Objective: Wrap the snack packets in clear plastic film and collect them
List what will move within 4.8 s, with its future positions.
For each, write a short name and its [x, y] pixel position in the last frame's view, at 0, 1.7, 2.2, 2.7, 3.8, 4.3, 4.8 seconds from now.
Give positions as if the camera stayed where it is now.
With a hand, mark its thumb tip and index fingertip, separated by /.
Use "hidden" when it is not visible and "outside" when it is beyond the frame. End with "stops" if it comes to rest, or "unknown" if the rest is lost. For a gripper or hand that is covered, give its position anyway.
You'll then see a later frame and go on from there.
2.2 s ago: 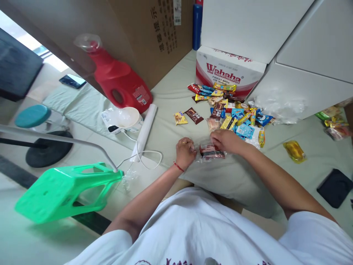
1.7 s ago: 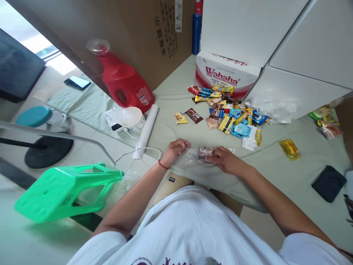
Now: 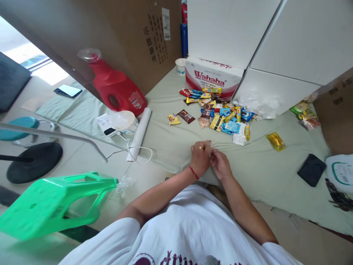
pink plastic basket: hidden [174, 73] [193, 77] [219, 100] [315, 149] hidden hidden
bunch of blue, yellow and brown snack packets: hidden [169, 76] [191, 84] [203, 111] stops
left hand: [209, 154]/[210, 150] [180, 88]/[180, 85] [192, 98]/[191, 100] [205, 100]/[201, 107] [236, 149]/[235, 154] [186, 158]/[188, 165] [177, 159]/[178, 160]

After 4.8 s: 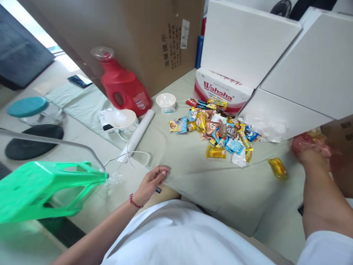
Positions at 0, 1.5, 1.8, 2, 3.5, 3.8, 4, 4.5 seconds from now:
small white paper bowl: [166, 102] [202, 172] [202, 175] [203, 175] [321, 130] stops
crumpled wad of plastic film: [166, 100] hidden [221, 165] [297, 123] hidden hidden hidden hidden
clear plastic film sheet: hidden hidden hidden hidden [263, 142] [272, 147] [233, 165] [205, 177]
left hand: [168, 172]/[170, 172] [193, 168]/[196, 161] [197, 165]/[199, 165] [195, 164]/[198, 167] [180, 170]/[177, 176] [170, 180]/[169, 184] [185, 189]/[184, 177] [194, 173]/[191, 173]

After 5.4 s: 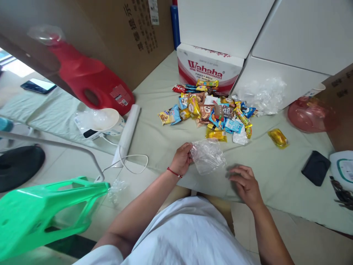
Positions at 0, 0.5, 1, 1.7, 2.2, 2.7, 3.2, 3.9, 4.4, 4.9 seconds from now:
clear plastic film sheet: [208, 156] [203, 157] [212, 161] [219, 163] [218, 164] [211, 160] [218, 168] [214, 167] [214, 171] [215, 173]
left hand: [196, 144]/[191, 149] [194, 144]/[192, 150] [198, 163]/[193, 163] [228, 175]/[224, 166] [204, 149]/[203, 158] [178, 138]/[173, 137] [190, 176]/[189, 178] [200, 154]/[201, 142] stops
right hand: [238, 176]/[230, 178] [207, 164]/[204, 164] [239, 152]/[239, 156] [243, 154]/[240, 154] [226, 172]/[225, 168] [239, 160]/[240, 160] [247, 161]/[247, 159] [221, 116]/[217, 108] [224, 122]/[220, 111] [227, 149]/[227, 149]

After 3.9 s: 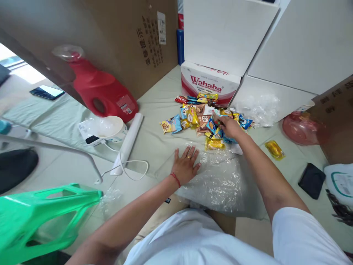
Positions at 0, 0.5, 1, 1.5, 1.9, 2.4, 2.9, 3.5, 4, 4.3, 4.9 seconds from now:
clear plastic film sheet: [212, 177] [213, 181] [213, 183] [213, 181] [211, 178] [212, 181] [209, 179] [209, 179] [211, 178] [211, 179] [213, 169]
red-edged brown snack packet: hidden hidden [220, 159] [210, 171] [210, 171] [206, 169] [203, 168] [201, 166] [200, 169] [200, 169] [202, 166]
left hand: [200, 163]/[200, 151] [201, 163]/[200, 151] [199, 162]/[200, 150] [195, 160]/[199, 150] [196, 160]/[199, 149] [196, 160]/[199, 150] [196, 160]/[199, 150] [196, 160]/[199, 149] [182, 200]/[189, 197] [182, 186]/[185, 187] [186, 194]/[193, 193]
right hand: [220, 126]/[217, 119] [223, 133]/[220, 122] [226, 159]/[226, 159] [231, 152]/[232, 155] [233, 121]/[230, 119] [211, 160]/[209, 160] [209, 177]/[206, 159] [210, 174]/[205, 158] [231, 213]/[225, 200] [236, 196]/[230, 195] [231, 167]/[230, 169]

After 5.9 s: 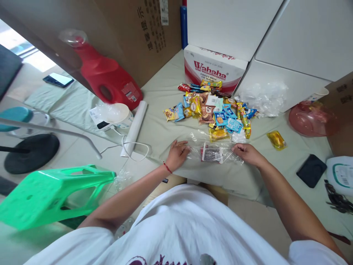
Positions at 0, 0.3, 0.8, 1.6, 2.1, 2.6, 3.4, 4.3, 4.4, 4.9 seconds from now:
clear plastic film sheet: [212, 152] [212, 151] [212, 151] [202, 152] [211, 155] [221, 155] [222, 156] [206, 153] [209, 155] [270, 141]
white-edged dark snack packet: [212, 154] [213, 154] [212, 153] [208, 152] [210, 155] [213, 155] [214, 155] [206, 153] [209, 155] [270, 142]
left hand: [189, 148]/[189, 154] [190, 145]/[186, 145] [191, 144]/[190, 145] [184, 144]/[187, 143] [193, 150]/[186, 152] [210, 160]/[217, 158] [210, 160]/[217, 158] [205, 158]/[204, 151] [208, 160]/[210, 154] [206, 166]/[213, 161]
right hand: [230, 149]/[235, 154] [232, 144]/[233, 145] [209, 135]/[208, 137] [206, 162]/[200, 158] [213, 167]/[204, 158] [239, 161]/[234, 154] [242, 154]/[238, 154] [212, 153]/[209, 152] [214, 154]/[209, 154] [280, 145]/[277, 139]

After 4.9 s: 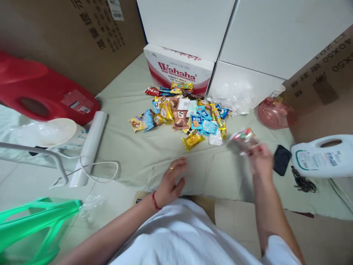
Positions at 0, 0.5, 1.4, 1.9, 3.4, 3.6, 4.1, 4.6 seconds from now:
clear plastic film sheet: hidden hidden [186, 162] [179, 169] [177, 168] [182, 170] [194, 164] [192, 165]
left hand: [182, 179]/[189, 172] [144, 188]/[150, 185] [186, 171]/[185, 167] [172, 173]/[176, 172] [175, 167]/[174, 171] [166, 168]/[167, 170] [175, 162]/[173, 163] [186, 170]/[183, 174]

